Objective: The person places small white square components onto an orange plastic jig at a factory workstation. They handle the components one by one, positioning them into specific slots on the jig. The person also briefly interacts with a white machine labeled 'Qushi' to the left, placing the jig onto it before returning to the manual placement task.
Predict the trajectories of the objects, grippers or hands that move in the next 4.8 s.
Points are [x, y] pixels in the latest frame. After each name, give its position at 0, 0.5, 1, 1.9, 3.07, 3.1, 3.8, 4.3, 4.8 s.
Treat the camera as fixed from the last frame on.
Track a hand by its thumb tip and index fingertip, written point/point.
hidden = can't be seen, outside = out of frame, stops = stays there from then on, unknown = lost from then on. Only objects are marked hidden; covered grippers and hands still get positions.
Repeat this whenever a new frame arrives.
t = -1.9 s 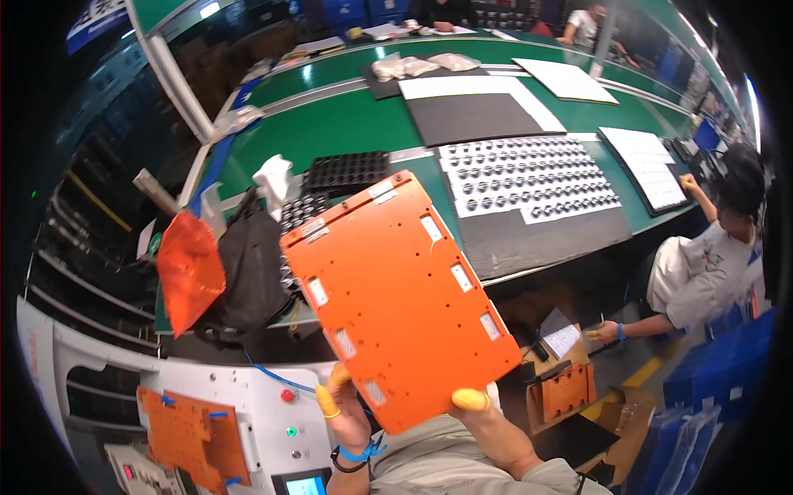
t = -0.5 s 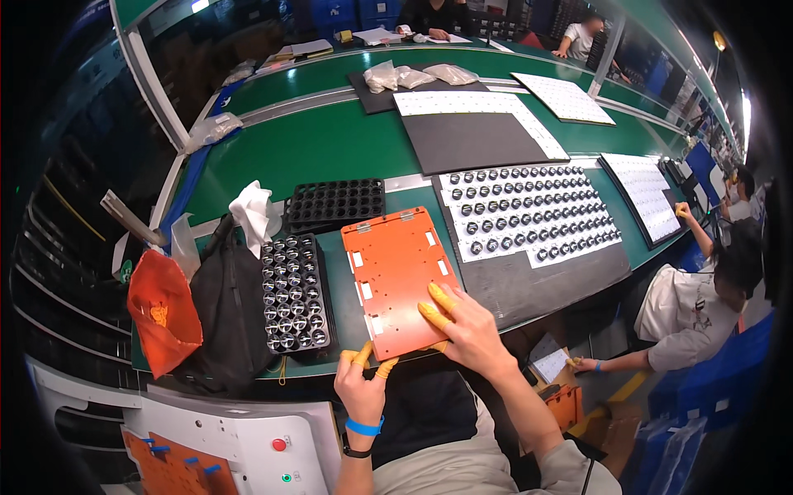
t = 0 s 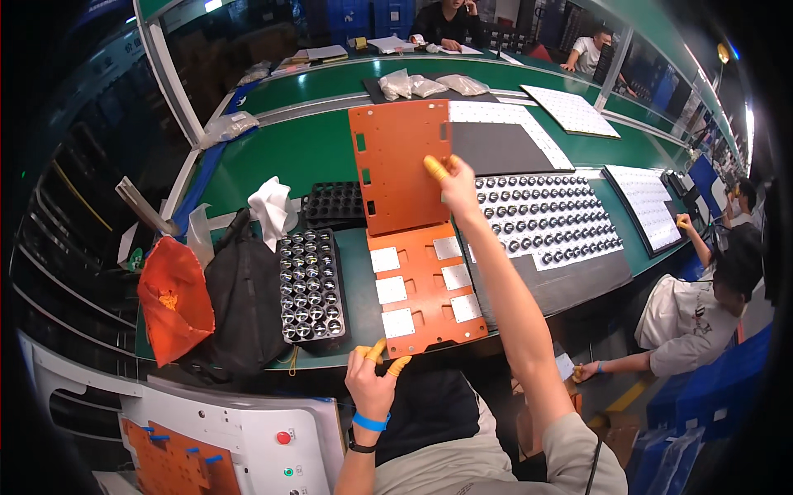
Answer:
white square component with black lens: [447, 247] [443, 250] [441, 250] [513, 289] [531, 263] stops
white square component with black lens: [456, 276] [456, 276] [456, 276] [500, 291] [496, 302] [496, 302] [500, 290] [518, 270] [518, 268]
right hand: [422, 163]/[433, 152] [441, 227]/[458, 218] [451, 250]/[460, 258] [505, 304]/[517, 300] [529, 269]/[535, 257] [529, 269]/[535, 256] [504, 297]/[514, 286] [525, 275]/[523, 262] [525, 273]/[524, 259]

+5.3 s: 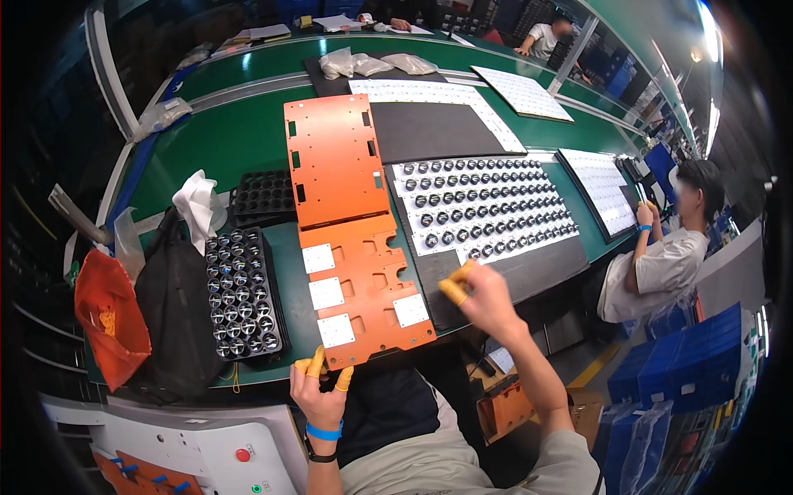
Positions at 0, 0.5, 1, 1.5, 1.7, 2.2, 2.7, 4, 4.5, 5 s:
white square component with black lens: [410, 309] [410, 310] [409, 313] [407, 312] [409, 311] [408, 309] [414, 308] [410, 302] [424, 311] [436, 291]
left hand: [355, 366]/[323, 347] [355, 366]/[323, 347] [350, 365]/[318, 346] [348, 364]/[318, 346] [348, 362]/[319, 345] [345, 364]/[310, 348] [432, 321]/[384, 279] [420, 316]/[386, 279] [409, 322]/[405, 308] [414, 322]/[409, 306]
right hand: [445, 287]/[455, 282] [412, 306]/[426, 317] [408, 307]/[421, 319] [406, 306]/[420, 317] [406, 303]/[419, 316] [405, 300]/[414, 313] [405, 299]/[412, 312] [407, 297]/[414, 307] [434, 313]/[433, 301] [442, 294]/[447, 279]

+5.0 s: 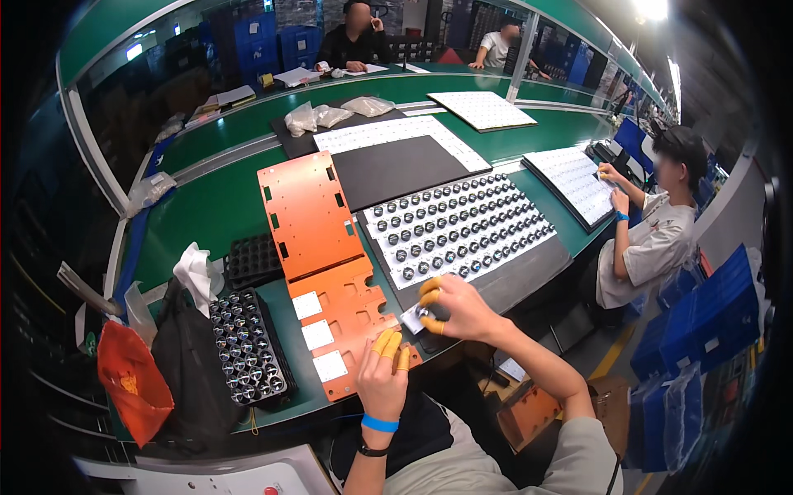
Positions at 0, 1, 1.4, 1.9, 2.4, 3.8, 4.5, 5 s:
white square component with black lens: [416, 318] [426, 289] hidden hidden hidden hidden hidden hidden
white square component with black lens: [317, 334] [317, 334] [313, 334] [323, 326] [411, 298] [398, 301] hidden hidden
white square component with black lens: [330, 366] [330, 366] [330, 366] [330, 366] [330, 366] [330, 366] [334, 359] [467, 299]
left hand: [405, 349]/[397, 336] [406, 348]/[398, 338] [410, 357]/[397, 339] [409, 356]/[396, 341] [410, 350]/[397, 336] [413, 351]/[400, 338] stops
right hand: [427, 320]/[428, 305] [406, 303]/[409, 287] [312, 341]/[330, 327] [329, 320]/[341, 318] [428, 285]/[434, 287] [385, 311]/[391, 303] [348, 357]/[356, 351] [480, 295]/[484, 299]

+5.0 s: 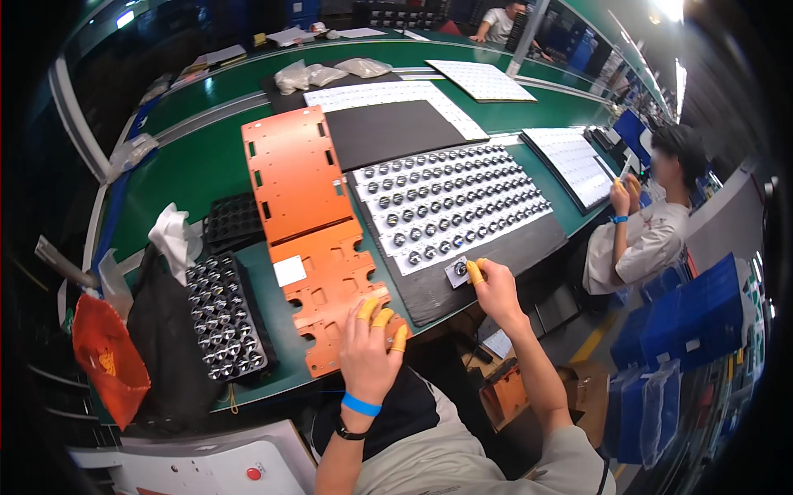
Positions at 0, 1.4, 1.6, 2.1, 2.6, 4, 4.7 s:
white square component with black lens: [460, 271] [554, 223] stops
white square component with black lens: [289, 270] [289, 270] [289, 270] [289, 270] [289, 270] [526, 246] [540, 234]
right hand: [473, 267]/[477, 272] [551, 221]/[561, 220] [551, 220]/[560, 219] [550, 218]/[559, 217] [433, 235]/[446, 204] [536, 247]/[537, 247] [540, 236]/[547, 228]

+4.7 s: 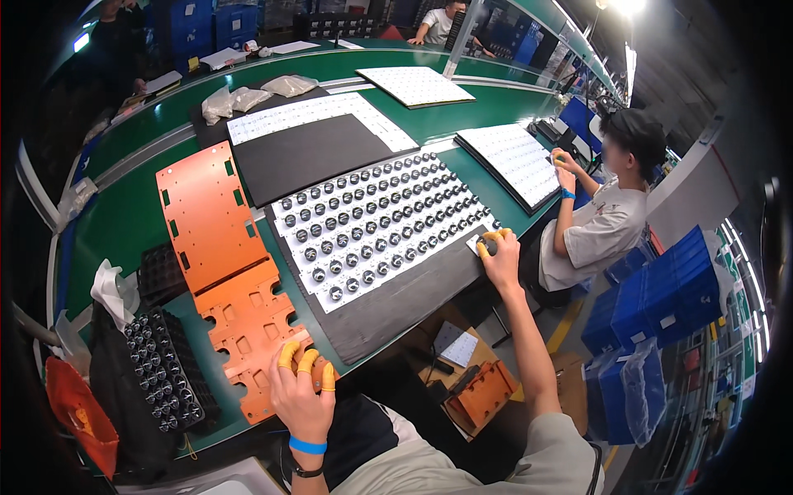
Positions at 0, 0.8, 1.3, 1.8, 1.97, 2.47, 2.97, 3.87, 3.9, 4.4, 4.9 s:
white square component with black lens: [480, 244] [487, 232] [488, 230] hidden hidden hidden hidden hidden hidden hidden hidden
flat white circuit board strip: hidden hidden hidden hidden hidden [384, 130] [384, 130] [370, 139] [371, 140] [337, 146] [321, 151]
flat white circuit board strip: hidden hidden hidden hidden hidden hidden hidden [381, 140] [382, 140] [349, 143] [337, 154]
left hand: [324, 366]/[311, 358] [326, 367]/[313, 357] [330, 368]/[313, 356] [328, 369]/[314, 358] [329, 370]/[315, 360] [336, 375]/[322, 361] [339, 375]/[322, 360] [337, 371]/[322, 358] stops
right hand: [482, 246]/[488, 235] [486, 231]/[508, 210] [487, 229]/[507, 210] [422, 176]/[435, 156] [393, 153]/[411, 137] [374, 140]/[397, 125] [378, 139]/[392, 131] [364, 145]/[378, 136] [362, 146]/[377, 137] [333, 156]/[345, 142] [374, 152]/[388, 146]

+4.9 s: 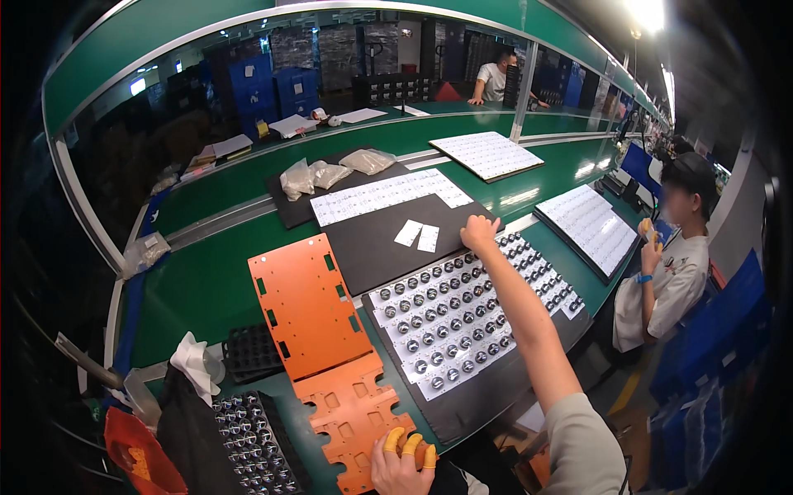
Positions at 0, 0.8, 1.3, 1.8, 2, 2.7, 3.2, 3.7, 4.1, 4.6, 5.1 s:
flat white circuit board strip: [408, 233] [408, 233] [408, 233] [408, 233] [408, 233] [408, 233] [408, 233] [401, 233] [384, 243] [383, 246] [379, 254]
small flat white circuit board: [492, 225] [476, 227] [476, 225] [473, 225] [474, 224] [474, 223] [445, 227] [438, 230] stops
small flat white circuit board: [474, 240] [474, 238] [475, 236] [475, 237] [478, 236] [473, 236] [448, 239] [441, 243] stops
right hand: [460, 231]/[473, 224] [465, 236]/[476, 226] [466, 233]/[473, 222] [470, 232]/[473, 224] [468, 228]/[472, 225] [469, 234]/[473, 223] [449, 235]/[445, 226] [389, 252]/[399, 227] [383, 252]/[387, 249] [387, 243]/[389, 243] [383, 257]/[386, 254]

